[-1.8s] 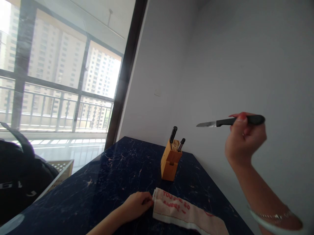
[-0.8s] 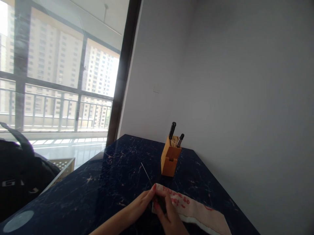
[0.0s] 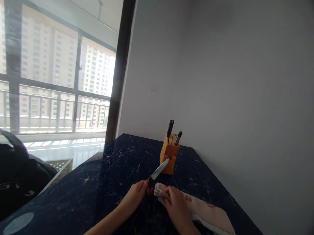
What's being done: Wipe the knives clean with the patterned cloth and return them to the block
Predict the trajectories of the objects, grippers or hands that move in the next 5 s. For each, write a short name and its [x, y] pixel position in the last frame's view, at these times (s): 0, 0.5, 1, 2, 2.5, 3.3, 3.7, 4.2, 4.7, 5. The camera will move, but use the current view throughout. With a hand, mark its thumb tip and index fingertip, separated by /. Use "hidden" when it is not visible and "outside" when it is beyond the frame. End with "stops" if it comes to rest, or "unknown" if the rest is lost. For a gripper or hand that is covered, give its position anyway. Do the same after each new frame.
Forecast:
small black-handled knife: [153, 178] [157, 188] [156, 193] [157, 194] [160, 194] [157, 193] [157, 193] [158, 194] stops
white cloth with red pattern: [195, 208] [194, 215] [195, 217] [199, 222] [207, 218] [197, 219] [199, 220] [200, 221] [208, 220] [208, 220]
left hand: [148, 179]/[149, 195] [153, 190]/[151, 203] [153, 200]/[151, 204] [154, 199]/[151, 205] [154, 199]/[151, 206] [154, 198]/[152, 204] [154, 199]/[152, 205] stops
right hand: [168, 198]/[165, 195] [164, 194]/[162, 184] [165, 194]/[162, 195] [166, 193]/[163, 194] [182, 183]/[180, 182] [165, 193]/[161, 193] [165, 194]/[162, 196] [168, 192]/[164, 194] [181, 183]/[178, 184] [182, 183]/[179, 183]

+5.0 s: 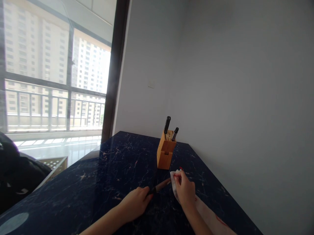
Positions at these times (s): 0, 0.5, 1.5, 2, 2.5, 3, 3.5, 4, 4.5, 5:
white cloth with red pattern: [201, 208] [194, 208] [192, 208] [201, 208] [194, 209] [195, 208] [192, 208] [192, 209] [192, 210] [197, 209]
right hand: [178, 177]/[175, 177] [165, 184]/[163, 185] [162, 188]/[158, 190] [177, 177]/[174, 177] [167, 181]/[165, 184] [168, 181]/[166, 183] [164, 182]/[162, 184] [162, 185]/[158, 187] [163, 186]/[160, 188] [171, 180]/[168, 181]

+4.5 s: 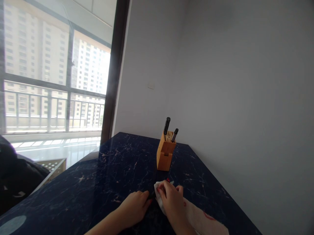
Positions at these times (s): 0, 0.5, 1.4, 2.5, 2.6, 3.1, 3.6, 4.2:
right hand: [163, 188]/[159, 190] [171, 182]/[168, 183] [164, 188]/[160, 187] [159, 191]/[155, 188] [160, 191]/[156, 188] [159, 191]/[156, 192] stops

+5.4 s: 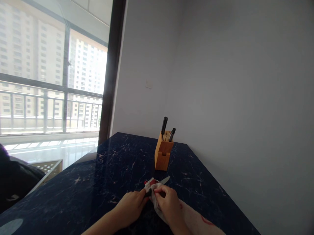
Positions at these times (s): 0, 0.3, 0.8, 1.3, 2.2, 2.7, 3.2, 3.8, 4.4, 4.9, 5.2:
small black-handled knife: [151, 190] [151, 190] [151, 190] [151, 189] [152, 190] [151, 191] [152, 190] [150, 180] [151, 183] [154, 188] [154, 189]
white cloth with red pattern: [187, 213] [187, 214] [187, 214] [187, 214] [190, 211] [186, 211] [187, 213] [171, 198] [171, 198] [189, 210] [189, 211]
left hand: [148, 197]/[146, 199] [148, 197]/[146, 199] [148, 198]/[147, 199] [148, 197]/[147, 198] [148, 196]/[145, 201] [148, 197]/[147, 198] [148, 197]/[148, 198] [144, 189]/[143, 190] [147, 187]/[147, 190] [150, 195]/[151, 195] [150, 196]/[151, 196]
right hand: [156, 191]/[153, 192] [156, 191]/[153, 192] [157, 192]/[154, 193] [158, 191]/[154, 190] [164, 185]/[161, 184] [158, 190]/[154, 188] [162, 187]/[157, 186] [176, 175]/[174, 172] [173, 177]/[170, 173] [163, 186]/[160, 184] [163, 187]/[158, 185]

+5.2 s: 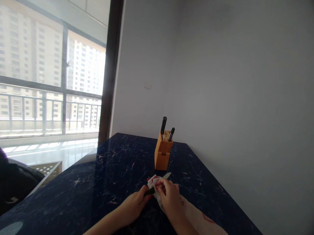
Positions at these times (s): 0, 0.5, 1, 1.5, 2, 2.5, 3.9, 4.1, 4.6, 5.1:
left hand: [150, 195]/[151, 195] [149, 196]/[151, 196] [149, 197]/[151, 197] [150, 198]/[151, 198] [150, 194]/[150, 198] [149, 195]/[151, 196] [150, 195]/[150, 195] [151, 196]/[151, 194] [150, 195]/[152, 190] [150, 196]/[152, 188]
right hand: [162, 186]/[158, 184] [163, 186]/[159, 185] [165, 184]/[160, 183] [172, 177]/[170, 177] [174, 176]/[173, 173] [162, 186]/[159, 184] [159, 188]/[155, 189] stops

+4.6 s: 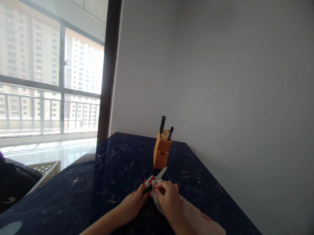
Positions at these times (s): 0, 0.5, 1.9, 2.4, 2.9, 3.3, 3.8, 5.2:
small black-handled knife: [152, 185] [151, 187] [151, 187] [143, 168] [139, 177] [137, 176] [136, 174] [143, 188]
left hand: [149, 194]/[151, 189] [149, 195]/[151, 187] [148, 195]/[150, 185] [143, 176]/[145, 178] [145, 178]/[146, 178] [138, 171]/[136, 188] [139, 171]/[139, 182] [147, 190]/[153, 188]
right hand: [158, 188]/[154, 189] [158, 187]/[154, 187] [158, 186]/[153, 185] [154, 188]/[152, 184] [151, 188]/[149, 185] [157, 184]/[159, 177] [159, 186]/[159, 187] [157, 187]/[155, 188]

